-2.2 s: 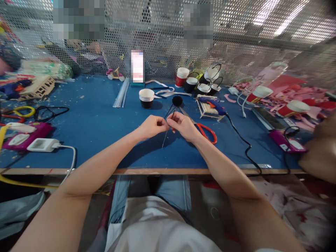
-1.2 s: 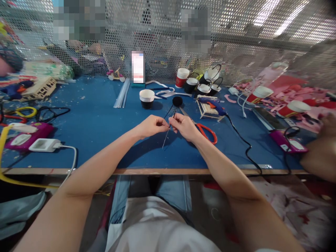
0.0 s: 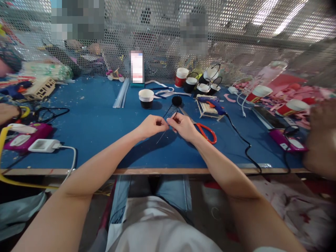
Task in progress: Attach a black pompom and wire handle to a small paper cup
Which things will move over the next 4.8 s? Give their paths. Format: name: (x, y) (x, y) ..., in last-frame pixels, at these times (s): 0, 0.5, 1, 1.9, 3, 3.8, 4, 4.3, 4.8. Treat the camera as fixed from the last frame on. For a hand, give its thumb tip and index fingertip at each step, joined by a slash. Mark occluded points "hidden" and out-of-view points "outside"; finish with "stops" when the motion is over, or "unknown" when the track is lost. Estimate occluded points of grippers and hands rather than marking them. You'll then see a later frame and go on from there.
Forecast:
left hand: (170, 128)/(166, 130) (170, 128)/(167, 130) (169, 129)/(167, 130) (168, 118)/(165, 120) (172, 123)/(167, 127) (170, 125)/(165, 129) (169, 125)/(166, 128) (167, 125)/(167, 126) (165, 125)/(166, 126)
right hand: (167, 119)/(171, 124) (167, 119)/(169, 123) (168, 117)/(171, 124) (162, 125)/(166, 127) (171, 117)/(168, 116) (167, 120)/(169, 121) (167, 119)/(170, 122) stops

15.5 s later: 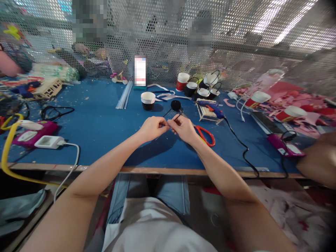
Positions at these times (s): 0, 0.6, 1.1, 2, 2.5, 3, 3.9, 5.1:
left hand: (169, 127)/(166, 130) (168, 128)/(166, 131) (166, 128)/(166, 129) (168, 128)/(167, 130) (170, 130)/(169, 131) (170, 130)/(167, 132) (169, 130)/(165, 132) (168, 120)/(164, 123)
right hand: (167, 120)/(171, 124) (167, 120)/(170, 123) (168, 119)/(173, 124) (167, 121)/(172, 126) (170, 117)/(172, 124) (168, 120)/(170, 123) (167, 121)/(172, 126) (163, 113)/(169, 118)

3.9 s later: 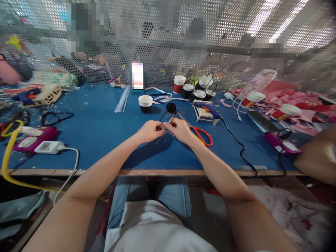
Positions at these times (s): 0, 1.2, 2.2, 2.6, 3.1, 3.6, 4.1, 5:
left hand: (166, 132)/(163, 134) (165, 122)/(161, 125) (163, 125)/(158, 128) stops
right hand: (163, 123)/(169, 128) (160, 115)/(166, 120) (160, 118)/(164, 122) stops

